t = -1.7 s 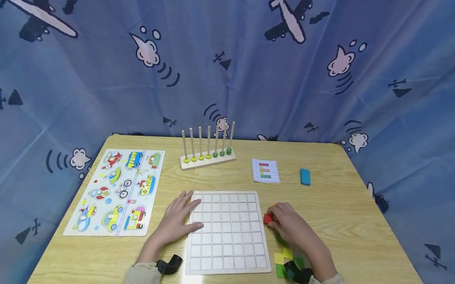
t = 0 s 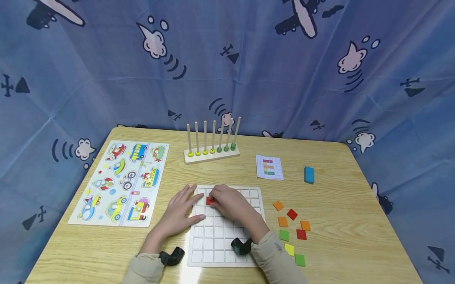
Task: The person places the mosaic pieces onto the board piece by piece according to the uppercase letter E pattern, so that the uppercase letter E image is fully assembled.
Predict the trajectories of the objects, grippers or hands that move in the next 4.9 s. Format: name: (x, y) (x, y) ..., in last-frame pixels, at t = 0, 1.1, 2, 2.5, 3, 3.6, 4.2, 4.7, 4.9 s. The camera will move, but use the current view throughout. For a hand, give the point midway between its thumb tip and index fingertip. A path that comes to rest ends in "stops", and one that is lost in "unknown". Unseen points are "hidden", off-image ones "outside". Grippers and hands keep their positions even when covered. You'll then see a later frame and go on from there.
red square tile: (210, 201) (219, 201) stops
orange square tile: (279, 205) (279, 205) (278, 205) (278, 205) (278, 203) (249, 200) (230, 201) stops
right hand: (218, 201) (227, 202) (288, 206) (287, 206) (286, 204) (258, 202) (239, 202) stops

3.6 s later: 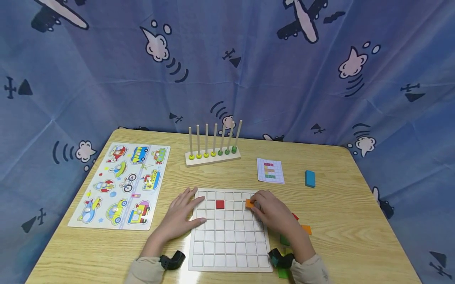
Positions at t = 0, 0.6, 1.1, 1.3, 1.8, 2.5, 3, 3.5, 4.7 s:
orange square tile: (250, 204) (231, 204) stops
orange square tile: (284, 226) (284, 226) (284, 226) (284, 226) (284, 226) (284, 226) (284, 225) (280, 221) (239, 205)
right hand: (259, 205) (240, 205) (238, 205) (237, 206) (235, 206) (284, 209) (290, 223) (287, 220) (248, 207)

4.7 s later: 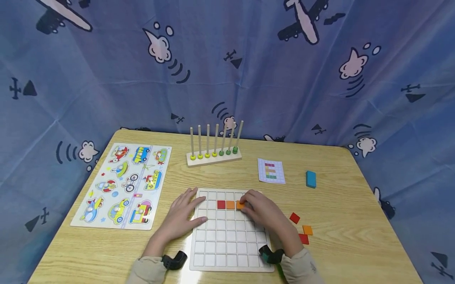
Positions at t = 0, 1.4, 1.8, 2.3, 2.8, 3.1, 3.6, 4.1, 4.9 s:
green square tile: (287, 239) (287, 239) (287, 239) (287, 239) (286, 233) (285, 231) (260, 216) (228, 213) (220, 214)
right hand: (249, 207) (247, 206) (255, 206) (293, 225) (291, 233) (291, 232) (269, 219) (237, 214) (229, 215)

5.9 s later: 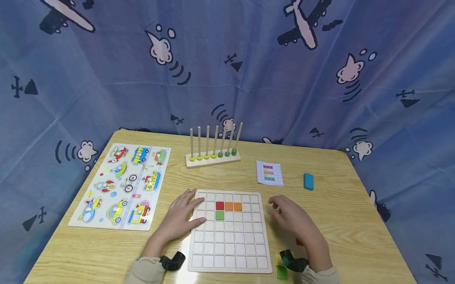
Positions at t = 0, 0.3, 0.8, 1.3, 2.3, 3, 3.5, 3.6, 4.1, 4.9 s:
red square tile: (292, 219) (292, 219) (291, 218) (277, 213) (222, 225) stops
red square tile: (299, 242) (299, 242) (299, 242) (299, 242) (299, 242) (299, 242) (299, 242) (299, 242) (297, 239) (294, 234)
right hand: (275, 207) (299, 217) (298, 218) (284, 213) (229, 227) (227, 226) (232, 226) (239, 226) (297, 228) (302, 232)

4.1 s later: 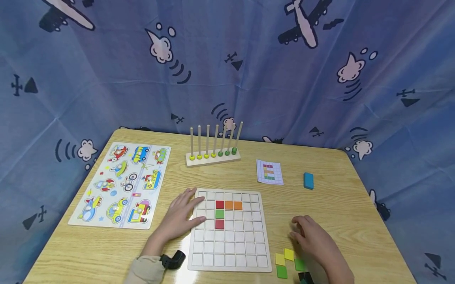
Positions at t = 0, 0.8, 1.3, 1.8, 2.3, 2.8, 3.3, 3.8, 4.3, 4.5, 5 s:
red square tile: (298, 237) (294, 233) (290, 232) (278, 225) (239, 223) (229, 224) stops
right hand: (297, 227) (302, 231) (295, 230) (284, 225) (247, 225) (236, 226) (238, 226) (236, 226) (253, 216) (281, 213) (302, 223)

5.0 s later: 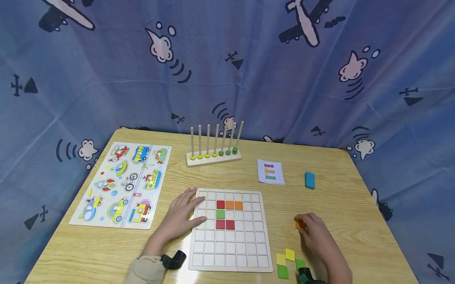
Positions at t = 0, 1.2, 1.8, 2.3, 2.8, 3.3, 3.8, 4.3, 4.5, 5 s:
orange square tile: (299, 225) (254, 225) (240, 225) stops
yellow square tile: (290, 255) (290, 255) (290, 255) (290, 255) (290, 255) (290, 255) (290, 254) (280, 241) (280, 241) (279, 232)
yellow square tile: (281, 259) (281, 259) (281, 259) (281, 259) (281, 259) (281, 259) (281, 259) (278, 258) (278, 258) (274, 240)
green square tile: (300, 264) (300, 264) (300, 264) (300, 264) (300, 264) (295, 257) (291, 250) (287, 244) (287, 249) (285, 237)
green square tile: (283, 271) (283, 271) (283, 271) (283, 271) (283, 271) (283, 271) (283, 271) (283, 271) (281, 270) (284, 244)
right hand: (303, 223) (261, 226) (248, 227) (247, 226) (249, 225) (291, 242) (296, 255) (288, 242) (287, 253) (288, 239)

